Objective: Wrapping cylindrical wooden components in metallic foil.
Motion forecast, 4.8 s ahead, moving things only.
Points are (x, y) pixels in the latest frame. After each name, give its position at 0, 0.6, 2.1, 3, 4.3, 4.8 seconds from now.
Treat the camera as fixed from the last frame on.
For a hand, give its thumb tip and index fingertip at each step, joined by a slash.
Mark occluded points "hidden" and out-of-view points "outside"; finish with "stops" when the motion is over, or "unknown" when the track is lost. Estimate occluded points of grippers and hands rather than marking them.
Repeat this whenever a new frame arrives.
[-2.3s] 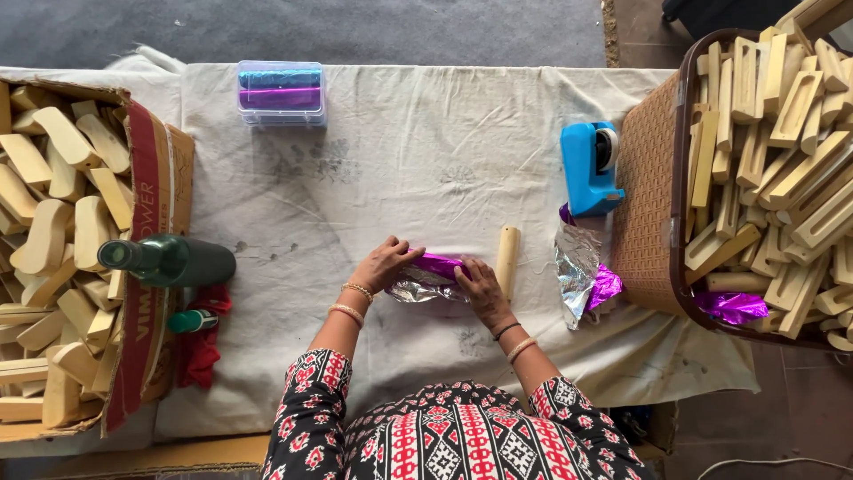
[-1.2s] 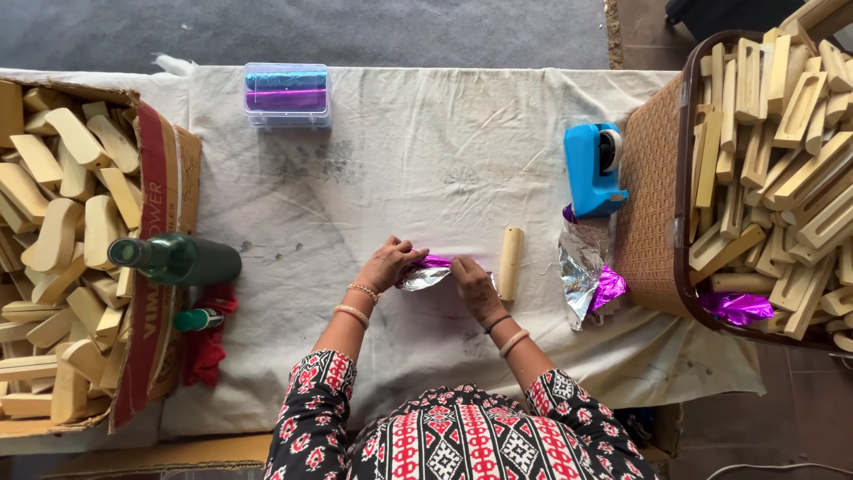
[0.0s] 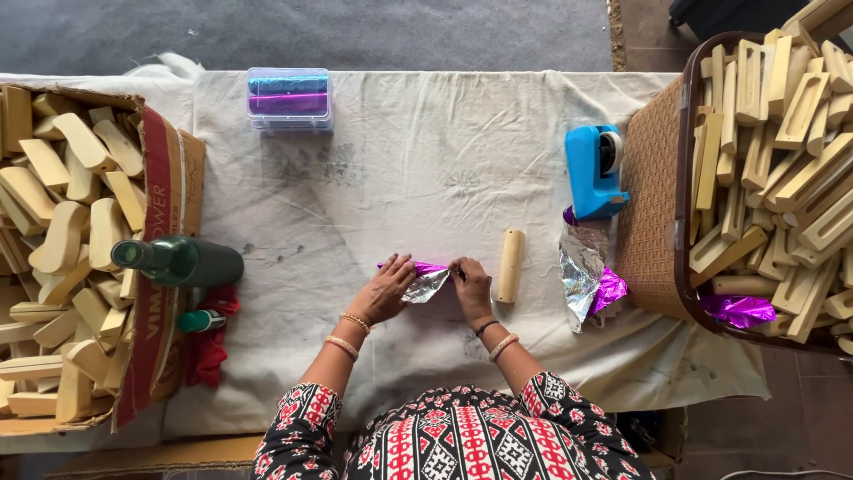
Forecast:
left hand: (411, 298)/(414, 274) (405, 259)/(406, 251) (399, 254)/(401, 250) (420, 284)/(429, 268) (409, 284)/(422, 266) (411, 284)/(421, 271)
right hand: (451, 270)/(453, 267) (446, 271)/(453, 262) (446, 290)/(447, 269) (448, 293)/(446, 271) (461, 282)/(459, 271) (444, 294)/(437, 281)

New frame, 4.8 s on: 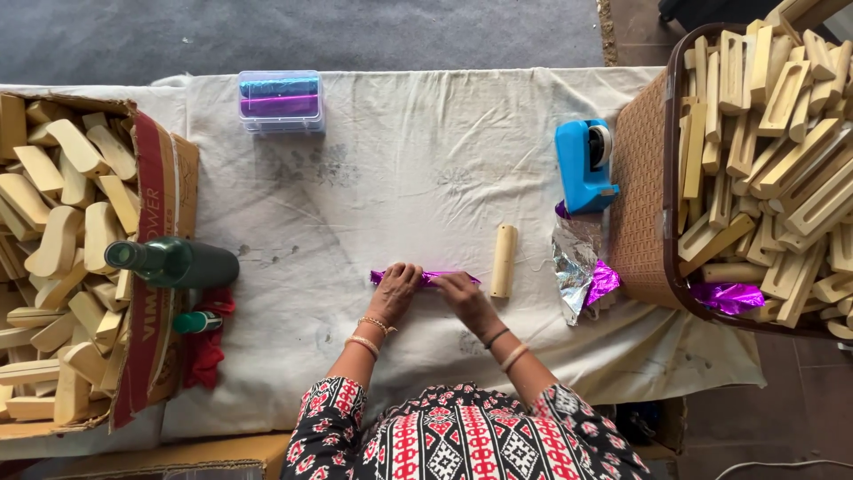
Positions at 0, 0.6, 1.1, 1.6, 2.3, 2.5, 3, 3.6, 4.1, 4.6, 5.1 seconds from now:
left hand: (408, 283)/(418, 269) (415, 279)/(418, 266) (415, 277)/(414, 262) (410, 266)/(407, 261) (406, 276)/(411, 264) (406, 276)/(409, 270) (405, 267)/(405, 265) (405, 262)/(398, 250) (401, 259)/(410, 256) (402, 263)/(401, 259) (400, 259)/(397, 260)
right hand: (440, 292)/(433, 278) (439, 285)/(435, 270) (444, 283)/(438, 269) (449, 283)/(438, 267) (452, 280)/(435, 264) (449, 283)/(433, 265) (437, 277)/(436, 266) stops

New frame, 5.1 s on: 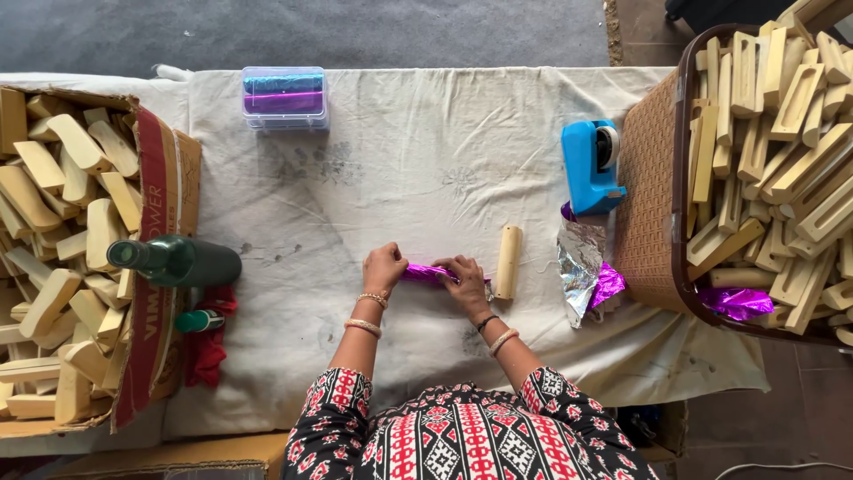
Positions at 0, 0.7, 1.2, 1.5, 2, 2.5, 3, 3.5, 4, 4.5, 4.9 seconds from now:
piece of clear tape: hidden hidden hidden hidden hidden hidden hidden hidden (607, 154) (612, 183) (602, 207)
left hand: (403, 259)/(400, 259) (400, 264)/(400, 255) (400, 279)/(413, 265) (401, 276)/(413, 266) (407, 280)/(414, 268) (406, 284)/(413, 270) (406, 284)/(412, 271) (406, 285)/(412, 270) stops
right hand: (437, 276)/(433, 264) (438, 280)/(427, 269) (440, 276)/(432, 266) (450, 272)/(444, 266) (608, 206)/(605, 198) (606, 182)/(607, 187) (615, 187)/(610, 190) (610, 185)/(611, 182) (609, 147)/(610, 148) (618, 186)/(616, 187) (614, 210)/(611, 215)

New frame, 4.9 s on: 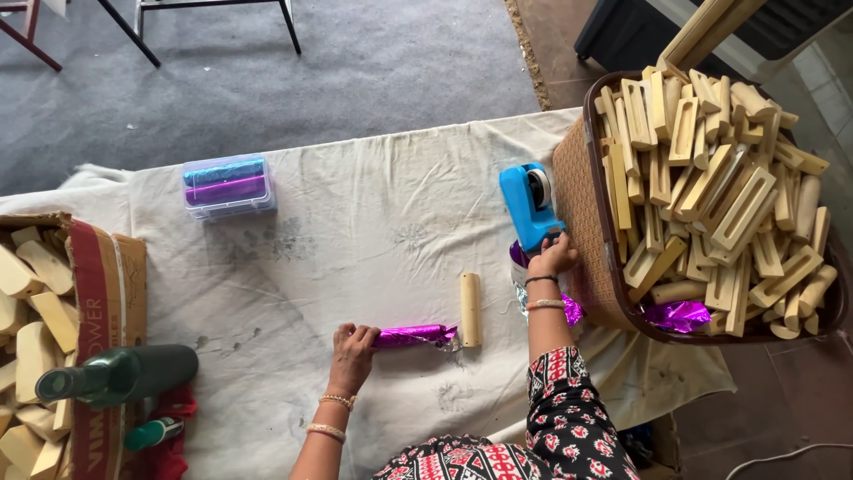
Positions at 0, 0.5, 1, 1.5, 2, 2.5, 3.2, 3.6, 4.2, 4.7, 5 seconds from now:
purple foil-wrapped wooden cylinder: (404, 336) (407, 330) (395, 328) (392, 330) (393, 328) (396, 324) (397, 321) stops
piece of clear tape: (554, 231) (500, 259) (441, 289) (378, 321) (374, 324) hidden hidden hidden hidden hidden hidden
left hand: (376, 347)/(378, 330) (376, 339)/(381, 327) (370, 336)/(375, 324) stops
right hand: (566, 233)/(564, 238) (540, 245)/(542, 248) (392, 311)/(395, 309) (380, 320)/(385, 316) (380, 318)/(380, 317) (413, 296)/(403, 293) (430, 324)/(416, 304) (433, 322)/(426, 302) (438, 316)/(441, 309) (435, 307)/(435, 301) (440, 304)/(436, 301)

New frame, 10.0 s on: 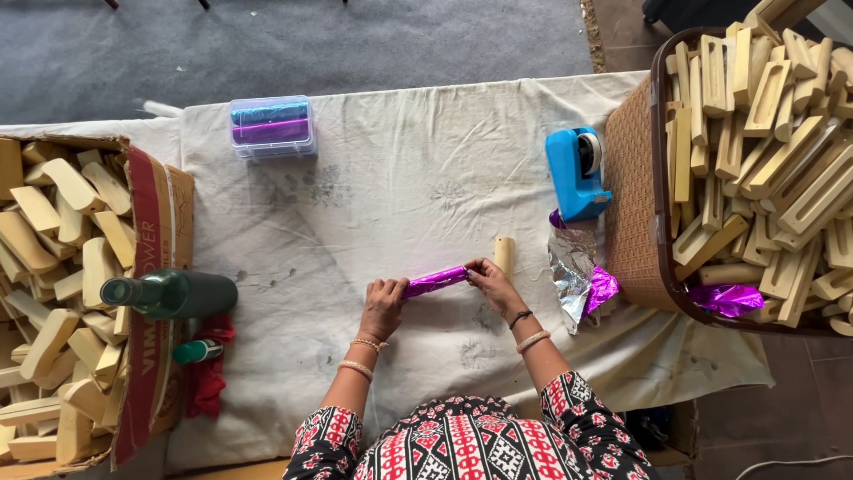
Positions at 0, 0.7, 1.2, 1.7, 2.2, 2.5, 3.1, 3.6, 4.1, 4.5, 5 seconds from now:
left hand: (402, 298)/(407, 279) (405, 298)/(409, 279) (403, 297)/(408, 280) (403, 297)/(409, 280) (401, 296)/(410, 279) (403, 296)/(410, 278) (398, 296)/(409, 278) (401, 297)/(409, 278) (435, 292)/(427, 264) (455, 278)/(458, 262) (453, 284)/(460, 268)

